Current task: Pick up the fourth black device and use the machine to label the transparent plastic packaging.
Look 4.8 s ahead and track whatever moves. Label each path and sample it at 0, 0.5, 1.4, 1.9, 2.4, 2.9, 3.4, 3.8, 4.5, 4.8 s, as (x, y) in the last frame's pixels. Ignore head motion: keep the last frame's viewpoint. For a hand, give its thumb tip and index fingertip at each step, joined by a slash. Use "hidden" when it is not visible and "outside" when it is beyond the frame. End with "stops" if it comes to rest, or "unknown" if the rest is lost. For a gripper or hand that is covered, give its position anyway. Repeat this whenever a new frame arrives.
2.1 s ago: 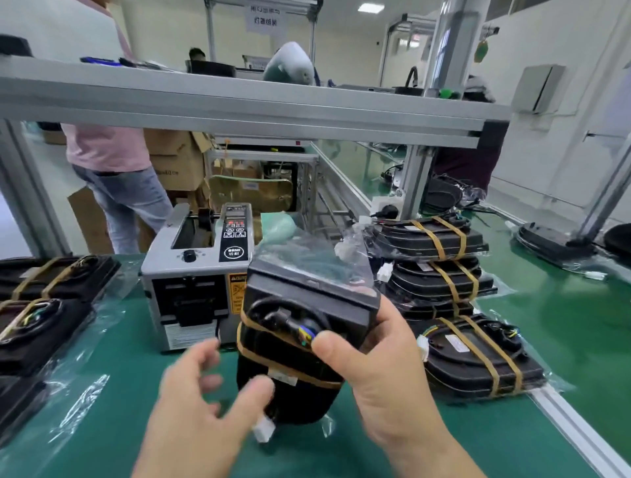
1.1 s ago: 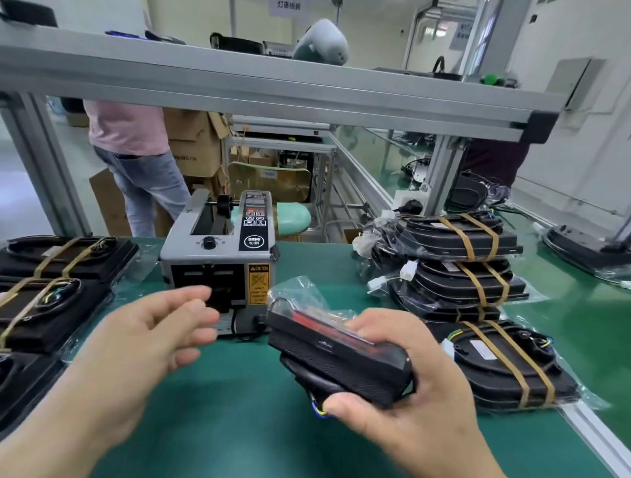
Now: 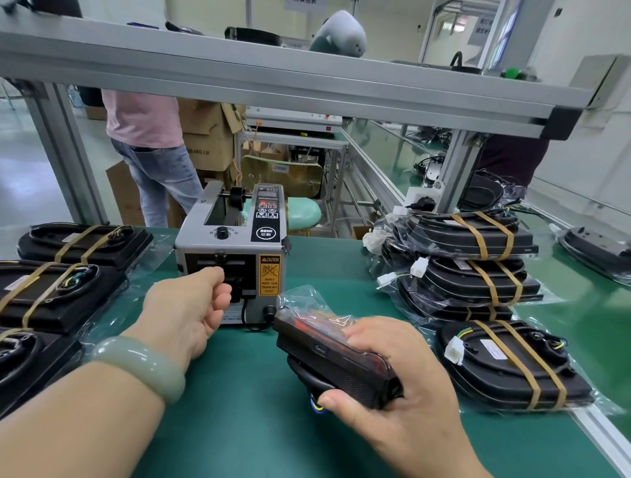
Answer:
left hand: (220, 267)/(223, 274) (217, 270)/(221, 279) (284, 302)/(274, 312) (317, 340)/(332, 358) (324, 337)/(336, 357) (331, 327)/(336, 355) (318, 337)/(330, 362) (324, 334)/(334, 353) (318, 310)/(278, 281) (320, 307)/(319, 280)
right hand: (323, 384)/(350, 335) (326, 383)/(353, 333) (328, 389)/(358, 329) (332, 386)/(357, 325) (332, 387)/(357, 327) (330, 389)/(358, 327) (331, 385)/(358, 327) (330, 385)/(358, 326) (329, 386)/(360, 326) (332, 390)/(366, 326)

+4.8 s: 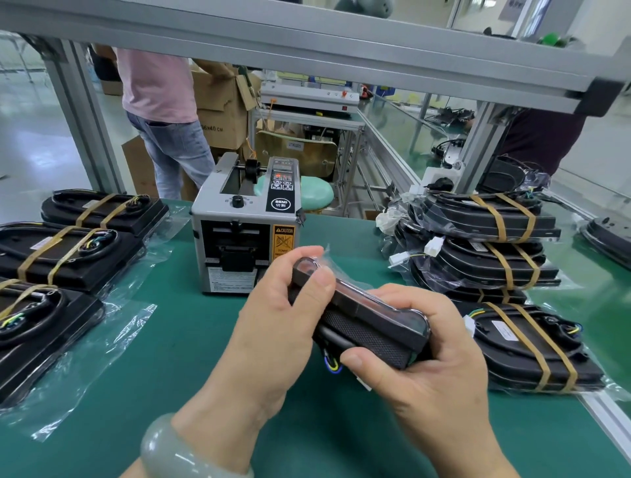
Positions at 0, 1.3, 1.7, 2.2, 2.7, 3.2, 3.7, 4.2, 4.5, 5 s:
black device in clear plastic wrap: (359, 317) (337, 337) (325, 343) (324, 344) (330, 338) stops
small piece of black tape: hidden hidden hidden hidden (257, 270) (288, 316) (295, 321) (292, 321) (293, 321) hidden
left hand: (335, 272)/(334, 248) (236, 255)/(241, 258) (233, 243)/(238, 248) (229, 237)/(230, 244) (248, 259)/(253, 277) (281, 309)/(295, 316) (284, 311)/(294, 313) (282, 308)/(291, 315) (285, 308)/(293, 320) (297, 315)/(280, 276)
right hand: (345, 349)/(381, 292) (322, 387)/(347, 317) (322, 385)/(337, 318) (320, 396)/(335, 324) (324, 391)/(342, 320) (323, 391)/(343, 322) (321, 389)/(341, 324) (319, 390)/(339, 322) (319, 391)/(339, 324) (317, 382)/(331, 323)

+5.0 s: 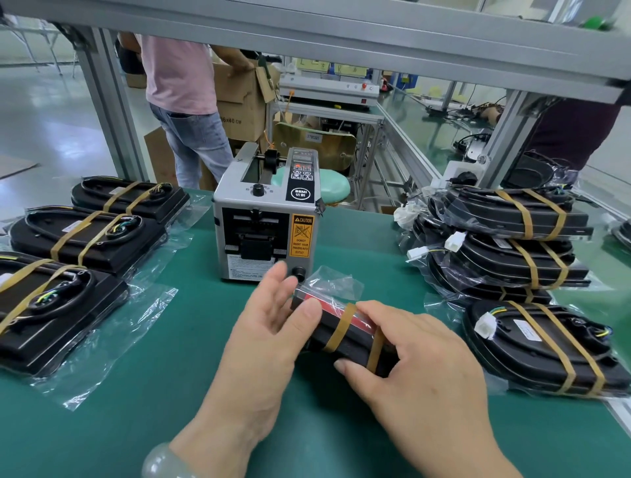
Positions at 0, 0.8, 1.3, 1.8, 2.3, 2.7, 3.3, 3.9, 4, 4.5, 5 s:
black device in clear plastic wrap: (344, 328) (326, 326) (365, 311) (363, 309) (361, 309) (360, 309) (356, 316) (365, 311) (369, 313) (371, 314) (365, 320)
small piece of black tape: hidden hidden hidden hidden hidden (276, 240) (336, 299) (352, 298) (355, 300) (366, 303) (358, 302)
left hand: (316, 302)/(298, 265) (248, 261)/(279, 266) (253, 230)/(254, 237) (254, 233)/(262, 233) (251, 228)/(252, 232) (268, 239)/(272, 247) (332, 291)/(348, 299) (346, 294)/(359, 305) (356, 289)/(366, 308) (358, 293)/(374, 302) (346, 290)/(363, 307)
right hand: (333, 370)/(349, 313) (344, 400)/(338, 308) (374, 350)/(368, 302) (373, 351)/(365, 297) (370, 353)/(363, 296) (369, 354)/(363, 298) (368, 356)/(355, 307) (416, 310)/(388, 289) (425, 306)/(390, 290) (439, 291)/(393, 295) (422, 298)/(381, 295)

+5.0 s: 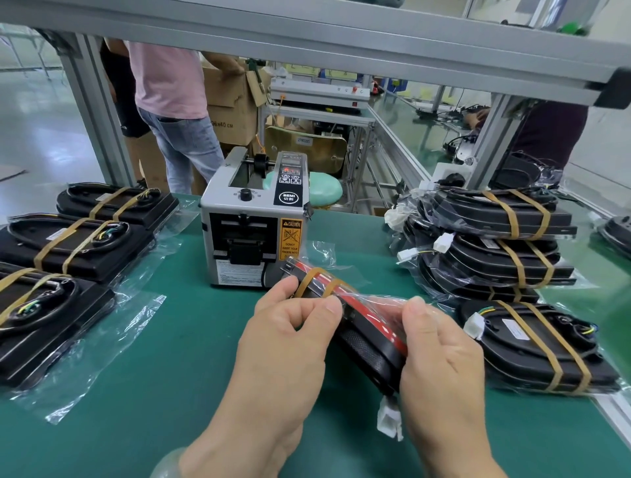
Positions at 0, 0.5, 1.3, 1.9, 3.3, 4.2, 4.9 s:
black device in clear plastic wrap: (353, 323) (353, 322) (354, 324) (355, 323) (371, 309) (363, 313) (362, 314)
left hand: (333, 294)/(351, 310) (338, 297)/(348, 322) (349, 300)/(351, 303) (377, 301)/(310, 273) (276, 263)/(277, 249) (241, 231)/(246, 236) (308, 273)/(287, 276)
right hand: (409, 300)/(369, 298) (408, 300)/(369, 301) (408, 301)/(369, 303) (412, 301)/(372, 303) (346, 353)/(378, 281) (339, 359)/(361, 289) (344, 353)/(361, 287)

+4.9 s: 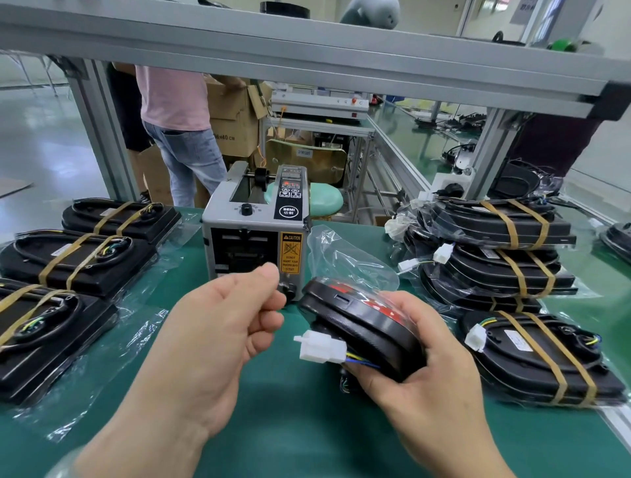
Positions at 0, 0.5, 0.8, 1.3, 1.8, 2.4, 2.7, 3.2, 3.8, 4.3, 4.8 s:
black device in clear plastic wrap: (362, 328) (355, 336) (354, 337) (353, 338) (353, 338) (355, 329) (360, 328) (358, 331) (355, 331) (353, 331) (349, 333)
left hand: (307, 289)/(287, 292) (350, 330)/(333, 307) (310, 304)/(317, 342) (327, 307)/(333, 318) (320, 299)/(325, 324) (303, 311)/(293, 282) (308, 312)/(320, 277) (323, 322)/(342, 326) (312, 297)/(322, 309) (307, 292)/(314, 303) (312, 305)/(311, 316)
right hand: (345, 368)/(360, 302) (356, 365)/(357, 302) (353, 361)/(361, 298) (353, 360)/(361, 300) (350, 358)/(359, 298) (353, 353)/(373, 293) (355, 348)/(378, 291) (348, 347)/(375, 293) (349, 350)/(373, 295) (347, 352)/(366, 296) (345, 358)/(363, 298)

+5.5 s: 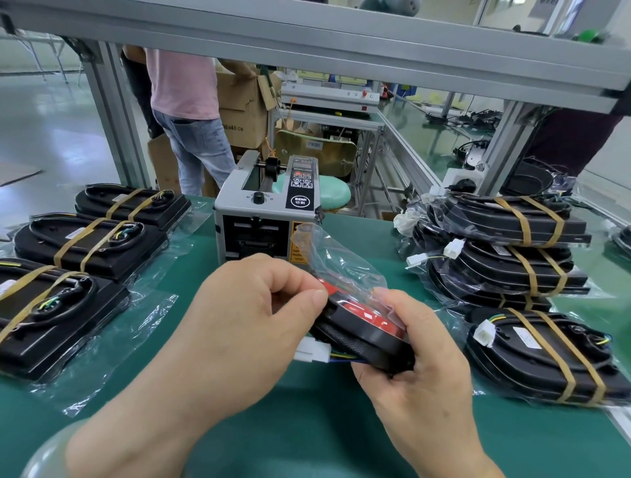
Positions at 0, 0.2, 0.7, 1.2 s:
left hand: (327, 287)/(326, 307) (320, 274)/(314, 304) (337, 275)/(291, 302) (339, 284)/(293, 304)

